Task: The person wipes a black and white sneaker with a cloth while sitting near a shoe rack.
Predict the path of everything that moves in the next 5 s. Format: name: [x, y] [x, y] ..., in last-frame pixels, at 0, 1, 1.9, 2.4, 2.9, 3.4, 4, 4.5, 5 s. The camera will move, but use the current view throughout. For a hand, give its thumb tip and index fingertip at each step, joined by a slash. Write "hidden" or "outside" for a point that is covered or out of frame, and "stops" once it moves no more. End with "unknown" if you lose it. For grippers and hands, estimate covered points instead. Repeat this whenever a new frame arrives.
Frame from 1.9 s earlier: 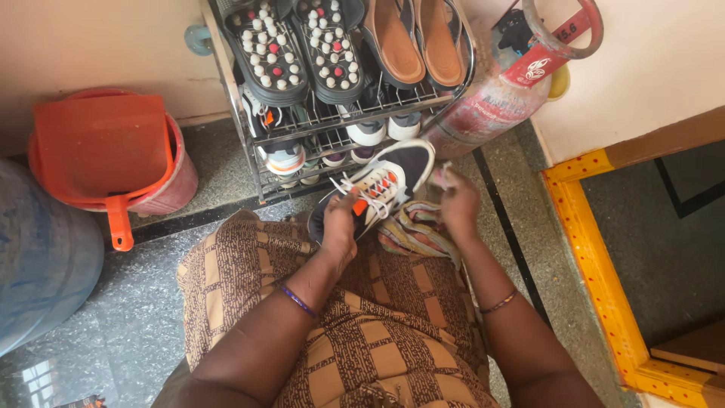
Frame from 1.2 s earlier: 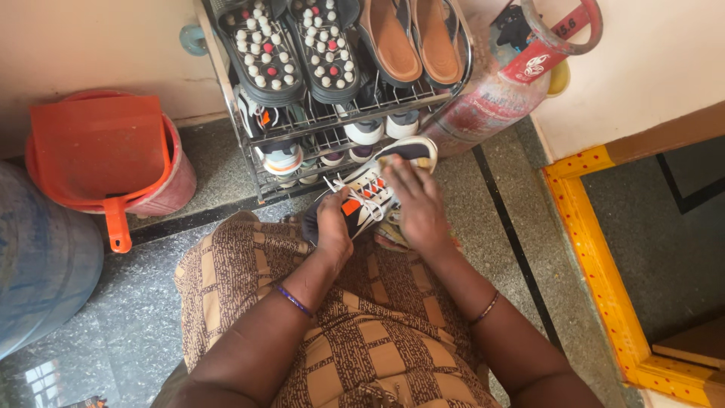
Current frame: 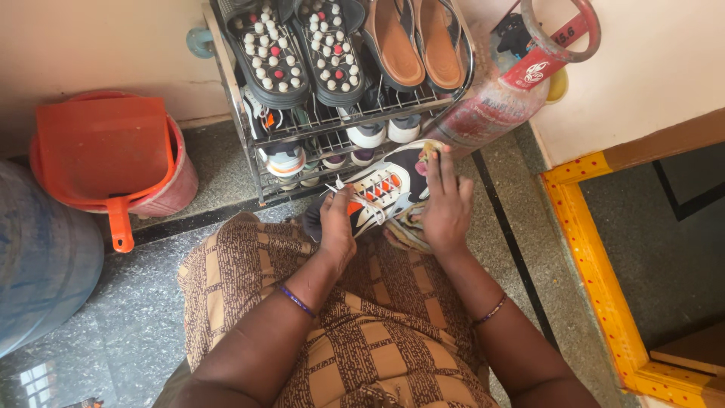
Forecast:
black and white sneaker: [378, 189] [367, 178] [382, 179] [389, 215] [397, 204] [404, 205] [414, 210] [412, 213] [408, 210]
multicolored striped cloth: [410, 224] [426, 227] [575, 256] [442, 275] [429, 263] [431, 284] [451, 280] [445, 275] [440, 289]
left hand: [347, 189]/[351, 189] [327, 183]/[340, 179] [335, 181]/[346, 178] [397, 240]/[396, 238] [392, 251]/[389, 247] [399, 247]/[397, 242] [406, 252]/[400, 247] stops
right hand: [439, 185]/[430, 152] [388, 212]/[398, 174] [654, 231]/[592, 195] [452, 204]/[461, 181] [424, 247]/[390, 219] [439, 233]/[421, 213] [481, 207]/[476, 185] [483, 201]/[474, 185] [437, 220]/[425, 205]

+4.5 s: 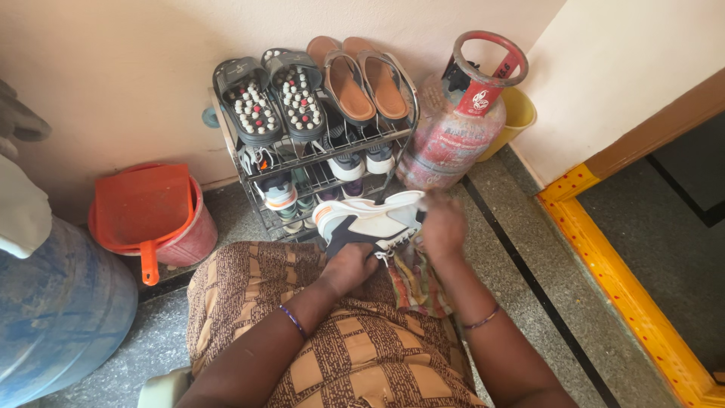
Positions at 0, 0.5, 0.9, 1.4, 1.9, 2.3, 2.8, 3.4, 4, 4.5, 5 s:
multicolored striped cloth: [416, 277] [402, 282] [418, 273] [411, 277] [411, 275] [410, 274] [412, 271] [400, 273] [418, 267] stops
left hand: [374, 259]/[370, 257] [375, 258]/[371, 257] [376, 256]/[371, 254] [374, 256]/[371, 253] [372, 253]/[369, 250] [373, 249]/[363, 250] [371, 251]/[364, 249] [368, 244]/[359, 248] stops
right hand: [436, 205]/[427, 193] [389, 220]/[379, 209] [438, 212]/[430, 189] [422, 214]/[409, 195] [415, 217]/[400, 190] [417, 208]/[404, 184] [436, 212]/[438, 178] [396, 217]/[384, 189] [435, 209]/[431, 179] [440, 202]/[432, 177] [433, 205]/[418, 181]

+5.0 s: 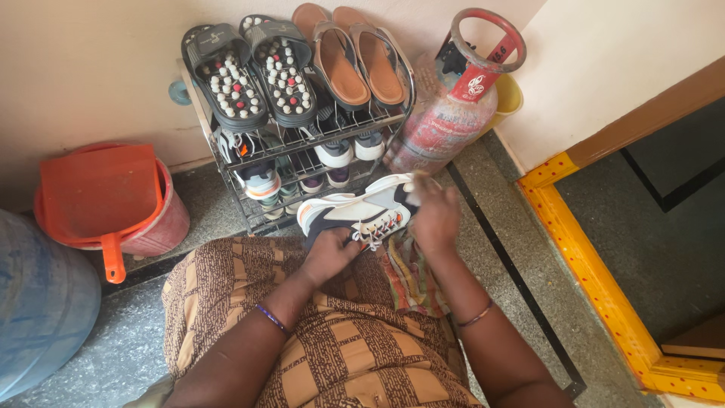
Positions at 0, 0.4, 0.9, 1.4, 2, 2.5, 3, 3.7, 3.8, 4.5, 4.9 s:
multicolored striped cloth: [411, 272] [410, 274] [413, 266] [409, 272] [405, 272] [412, 263] [396, 276] [404, 277] [398, 279] [399, 279] [404, 276]
left hand: [358, 244]/[350, 247] [359, 247]/[348, 252] [360, 246]/[349, 251] [359, 244]/[350, 249] [358, 242]/[351, 245] [350, 239]/[354, 240] [342, 233]/[347, 234] [337, 235]/[341, 238] [338, 234]/[342, 237] [339, 235]/[344, 239] [346, 242]/[350, 244]
right hand: [430, 203]/[414, 177] [428, 211]/[413, 180] [442, 201]/[442, 179] [423, 200]/[417, 173] [423, 202]/[436, 176] [440, 202]/[443, 198] [404, 216]/[408, 183] [409, 203]/[397, 177] [404, 218]/[389, 191] [410, 214]/[401, 184] [423, 203]/[411, 177]

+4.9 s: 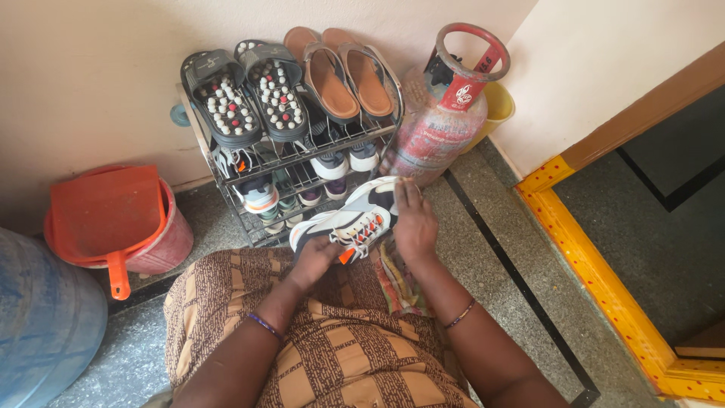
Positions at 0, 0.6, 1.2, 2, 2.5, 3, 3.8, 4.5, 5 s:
multicolored striped cloth: [398, 279] [398, 280] [398, 281] [392, 284] [403, 277] [408, 260] [413, 264] [410, 269] [392, 285]
left hand: [341, 248]/[344, 250] [353, 255]/[347, 256] [351, 254]/[347, 256] [352, 255]/[346, 256] [351, 254]/[342, 258] [351, 256]/[347, 256] [348, 256]/[345, 256] [354, 257]/[342, 260] [355, 261]/[350, 259]
right hand: [413, 207]/[400, 182] [403, 207]/[397, 186] [400, 212]/[396, 194] [388, 226]/[377, 197] [418, 206]/[407, 181] [372, 235]/[346, 217] [362, 244]/[347, 223] [371, 237]/[357, 213] [374, 228]/[358, 209]

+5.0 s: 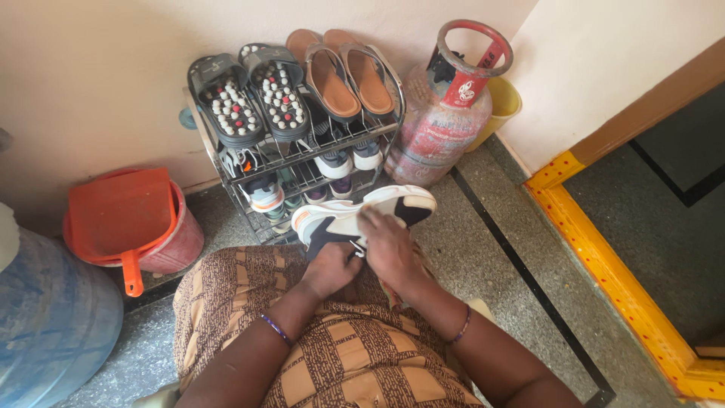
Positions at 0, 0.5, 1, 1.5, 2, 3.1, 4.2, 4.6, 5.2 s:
right hand: [378, 226]/[362, 208] [381, 232]/[366, 208] [361, 236]/[341, 218] [359, 237]/[335, 224] [379, 236]/[339, 231] [378, 239]/[363, 243] [383, 245]/[335, 222] [374, 251]/[331, 223] [376, 230]/[361, 205]

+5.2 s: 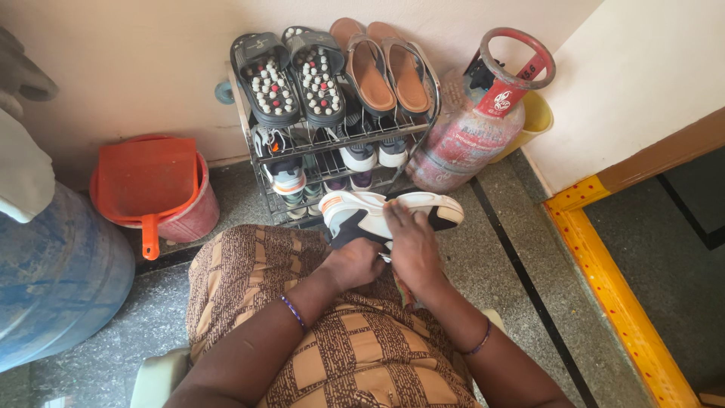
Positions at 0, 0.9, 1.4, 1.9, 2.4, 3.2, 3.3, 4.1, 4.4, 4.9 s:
multicolored striped cloth: [406, 286] [405, 286] [428, 261] [424, 282] [417, 284] [422, 279] [422, 278] [405, 282] [406, 280] [433, 262]
left hand: [382, 264]/[377, 258] [379, 260]/[373, 256] [376, 259]/[374, 249] [378, 265]/[373, 258] [378, 263]/[377, 253] [375, 260]/[370, 254] [377, 255]/[375, 249] stops
right hand: [401, 226]/[389, 200] [402, 227]/[388, 201] [387, 242]/[366, 217] [414, 239]/[389, 232] [399, 242]/[354, 210] [411, 235]/[375, 208] [428, 225]/[390, 201] [406, 232]/[393, 206] [397, 234]/[384, 207] [398, 249]/[396, 217]

